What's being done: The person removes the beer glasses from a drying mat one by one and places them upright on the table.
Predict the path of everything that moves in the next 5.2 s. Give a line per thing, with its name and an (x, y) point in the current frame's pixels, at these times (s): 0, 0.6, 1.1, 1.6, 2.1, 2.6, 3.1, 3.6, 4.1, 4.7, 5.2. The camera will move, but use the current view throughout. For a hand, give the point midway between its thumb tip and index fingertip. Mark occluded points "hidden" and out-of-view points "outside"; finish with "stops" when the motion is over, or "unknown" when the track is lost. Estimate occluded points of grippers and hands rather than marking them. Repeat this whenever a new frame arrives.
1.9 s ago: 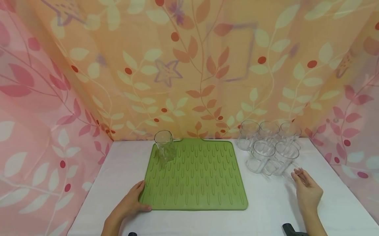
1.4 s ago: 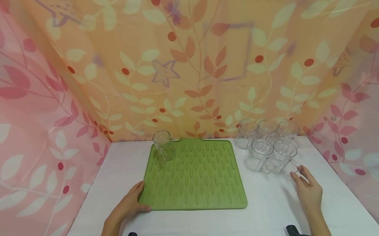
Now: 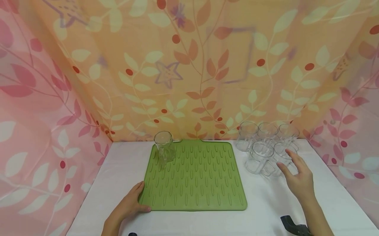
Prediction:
clear glass beer mug: (165, 147) (165, 147) (165, 147) (165, 147) (165, 147) (163, 144) (166, 144) (168, 145) (170, 150) (173, 153) (182, 152)
right hand: (283, 157) (245, 152) (206, 156) (182, 154) (164, 157) (157, 156) (162, 154) (169, 150) (174, 157) (180, 157) (190, 155)

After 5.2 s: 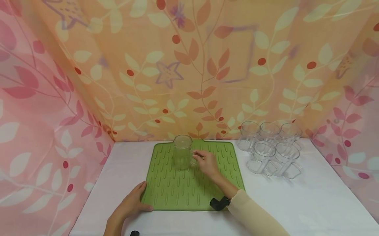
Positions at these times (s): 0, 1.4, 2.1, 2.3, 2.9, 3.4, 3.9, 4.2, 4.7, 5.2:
clear glass beer mug: (183, 152) (210, 155) (216, 155) (216, 155) (217, 152) (213, 153) (208, 158) (205, 161) (203, 163) (200, 166)
right hand: (192, 155) (223, 159) (229, 161) (229, 161) (230, 161) (227, 165) (222, 169) (220, 173) (218, 174) (214, 180)

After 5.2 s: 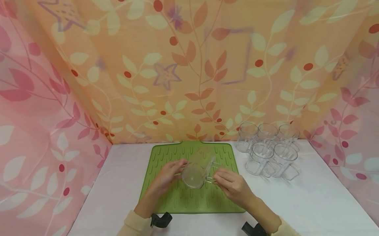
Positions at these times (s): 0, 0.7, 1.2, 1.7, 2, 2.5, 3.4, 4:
left hand: (186, 162) (190, 163) (192, 162) (192, 162) (192, 163) (191, 168) (190, 169) (193, 174)
right hand: (213, 182) (211, 183) (210, 184) (210, 183) (209, 184) (212, 177) (219, 167) (217, 168)

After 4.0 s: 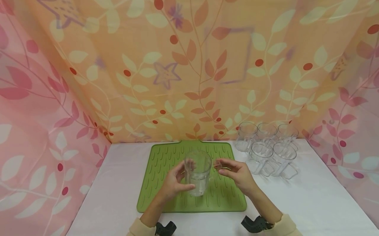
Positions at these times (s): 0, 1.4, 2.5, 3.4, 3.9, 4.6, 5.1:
clear glass beer mug: (198, 172) (201, 175) (209, 170) (232, 150) (246, 143) (263, 137) (276, 135)
left hand: (193, 173) (197, 176) (198, 177) (183, 178) (173, 182) (163, 186) (158, 188)
right hand: (217, 167) (220, 170) (229, 166) (254, 153) (269, 147) (288, 141) (303, 139)

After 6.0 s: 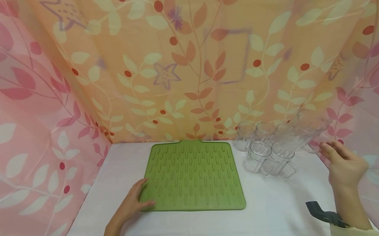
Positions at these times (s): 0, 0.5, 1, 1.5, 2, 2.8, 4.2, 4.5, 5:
clear glass beer mug: (304, 133) (317, 136) (320, 142) (313, 153) (304, 161) (301, 161) stops
left hand: (149, 191) (147, 195) (146, 198) stops
right hand: (329, 141) (341, 146) (343, 153) (334, 163) (325, 171) (317, 172) (323, 170) (331, 167) (333, 162)

